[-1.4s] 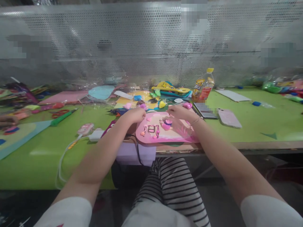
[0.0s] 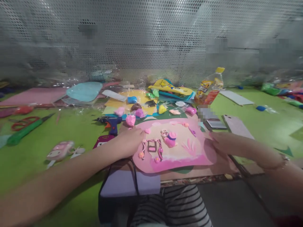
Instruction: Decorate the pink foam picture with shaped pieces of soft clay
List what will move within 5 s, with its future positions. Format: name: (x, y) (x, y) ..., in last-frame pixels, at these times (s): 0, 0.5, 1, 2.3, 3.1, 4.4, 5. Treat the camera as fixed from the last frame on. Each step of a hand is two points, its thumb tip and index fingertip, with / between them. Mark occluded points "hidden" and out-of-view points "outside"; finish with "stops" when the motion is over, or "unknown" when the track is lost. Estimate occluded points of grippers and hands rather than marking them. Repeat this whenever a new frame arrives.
left hand: (138, 139)/(144, 137) (137, 140)/(141, 141) (137, 141)/(145, 136) (138, 140)/(149, 132) (139, 138)/(149, 130) (139, 138)/(147, 132) (138, 138)/(146, 130)

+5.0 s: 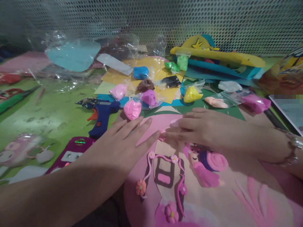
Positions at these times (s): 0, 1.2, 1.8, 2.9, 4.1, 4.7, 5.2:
pink clay sculpting tool: hidden (211, 104) (192, 120) (186, 122) (189, 121) (195, 121) (193, 125)
left hand: (141, 146)/(158, 133) (144, 143)/(159, 131) (139, 148)/(154, 133) (141, 148)/(156, 132) (143, 145)/(158, 135) (140, 151)/(155, 137) (147, 165)/(154, 145)
right hand: (184, 140)/(165, 138) (197, 102)/(182, 115) (175, 126)/(169, 132) (173, 127)/(165, 136) (179, 125)/(175, 141) (181, 128)/(184, 148) (180, 131)/(182, 149)

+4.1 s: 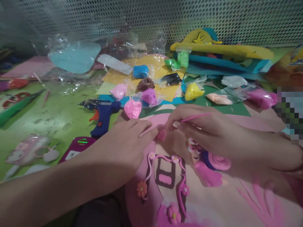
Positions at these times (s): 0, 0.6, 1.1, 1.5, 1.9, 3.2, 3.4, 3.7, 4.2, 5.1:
pink clay sculpting tool: (189, 119) (195, 119) (194, 123) (200, 125) (201, 126) (207, 127) (208, 126) (207, 126) (199, 130) (199, 123)
left hand: (143, 144)/(159, 134) (140, 149)/(156, 136) (147, 164)/(155, 144) (149, 162)/(155, 141) (142, 156)/(158, 139) (141, 155)/(160, 135) (142, 156)/(159, 141) (142, 157)/(159, 139) (142, 152)/(158, 132) (144, 156)/(160, 139)
right hand: (178, 123)/(175, 140) (181, 126)/(185, 146) (180, 129)/(182, 148) (181, 130)/(183, 148) (182, 131)/(187, 151) (187, 129)/(178, 144) (185, 130)/(182, 148) (187, 130)/(181, 147) (184, 132)/(171, 141) (185, 128)/(178, 143)

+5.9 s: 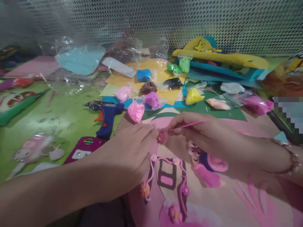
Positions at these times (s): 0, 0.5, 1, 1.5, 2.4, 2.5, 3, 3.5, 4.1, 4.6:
pink clay sculpting tool: (186, 126) (186, 124) (190, 124) (189, 124) (283, 92) (292, 81) hidden hidden hidden hidden
bag of bright pink clay: (136, 112) (136, 112) (136, 112) (136, 112) hidden hidden hidden (134, 111) (144, 119) (143, 120)
left hand: (147, 157)/(161, 149) (148, 155)/(155, 147) (147, 155)/(154, 148) (148, 154)/(157, 147) (145, 128)/(144, 115) (144, 125)/(143, 103) (133, 124)/(136, 114) (129, 120)/(135, 113) (143, 131)/(144, 114) (148, 139)/(147, 108)
right hand: (176, 128)/(169, 134) (176, 127)/(169, 134) (178, 128)/(170, 133) (178, 128)/(170, 135) (276, 106)/(248, 94) (296, 97)/(267, 92) (292, 109)/(268, 110) (276, 111)/(260, 113) (264, 124)/(253, 122) (264, 126)/(252, 123)

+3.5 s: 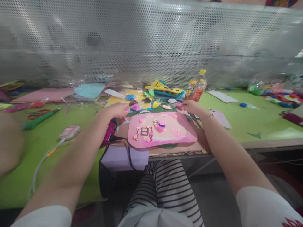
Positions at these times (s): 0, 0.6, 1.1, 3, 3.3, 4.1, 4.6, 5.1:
bag of bright pink clay: (127, 111) (132, 111) (132, 113) hidden hidden (120, 109) stops
left hand: (125, 115)/(127, 113) (132, 116)/(132, 111) (134, 121)/(133, 108) (126, 109)/(124, 111) (126, 110)/(125, 112) (103, 87)/(103, 88) (114, 90)/(109, 93) (130, 115)/(132, 110)
right hand: (183, 106)/(181, 109) (182, 111)/(180, 112) (182, 112)/(180, 113) unknown

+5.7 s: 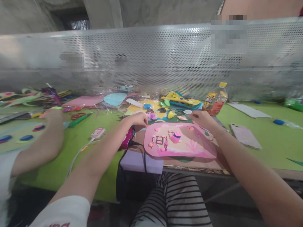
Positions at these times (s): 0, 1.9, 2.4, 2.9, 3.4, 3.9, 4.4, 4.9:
bag of red clay: hidden (145, 123) (145, 123) (145, 123) (154, 116) (165, 118) (168, 120) (170, 120)
right hand: (191, 116)/(192, 120) (191, 118)/(192, 121) (192, 118)/(193, 122) (191, 119)/(194, 123) (188, 117)/(190, 121) (174, 120)/(173, 122) (175, 121)/(177, 125) (174, 124)/(177, 127)

